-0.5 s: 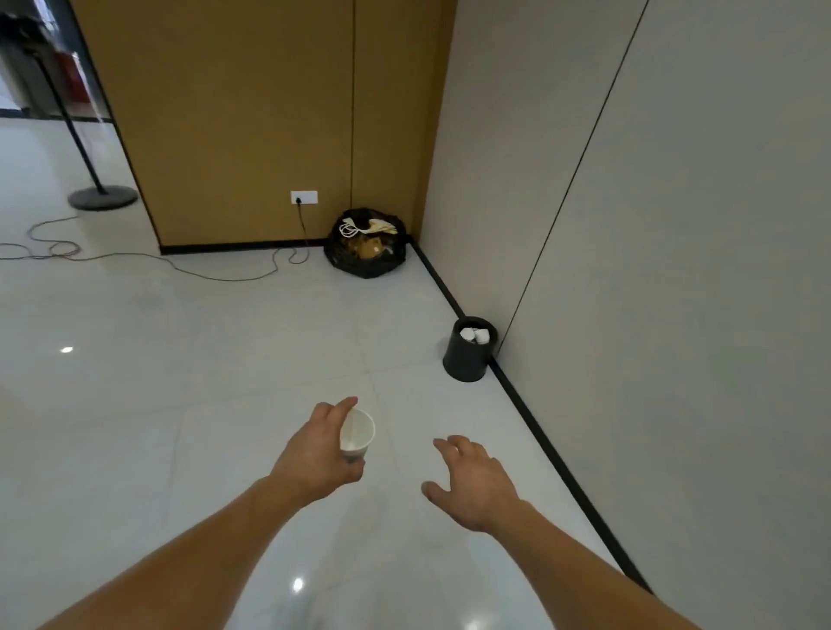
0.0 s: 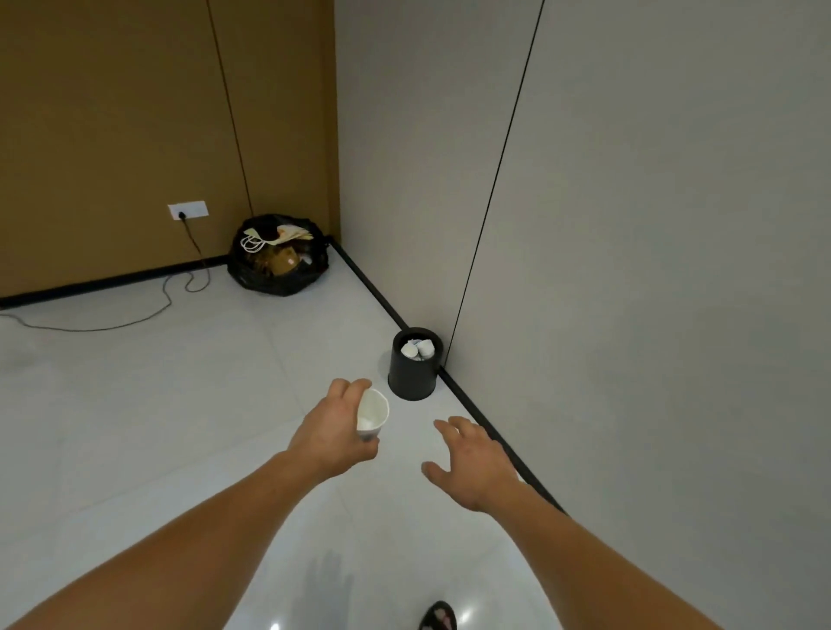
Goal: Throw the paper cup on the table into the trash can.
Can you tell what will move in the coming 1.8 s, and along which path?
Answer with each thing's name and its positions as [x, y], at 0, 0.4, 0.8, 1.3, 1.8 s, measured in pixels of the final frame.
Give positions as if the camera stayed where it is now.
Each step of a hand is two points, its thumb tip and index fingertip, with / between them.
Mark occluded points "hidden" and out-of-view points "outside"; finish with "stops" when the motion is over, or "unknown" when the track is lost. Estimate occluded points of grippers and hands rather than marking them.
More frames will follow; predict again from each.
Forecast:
white paper cup: [371, 413] [415, 313] [417, 258] [415, 270] [417, 333]
left hand: [382, 438]/[368, 381] [423, 330]/[411, 291] [422, 270]/[417, 243] [422, 277]/[411, 259] [422, 337]/[413, 324]
right hand: [424, 460]/[438, 416] [455, 343]/[463, 318] [448, 284]/[456, 269] [439, 283]/[441, 275] [424, 330]/[425, 321]

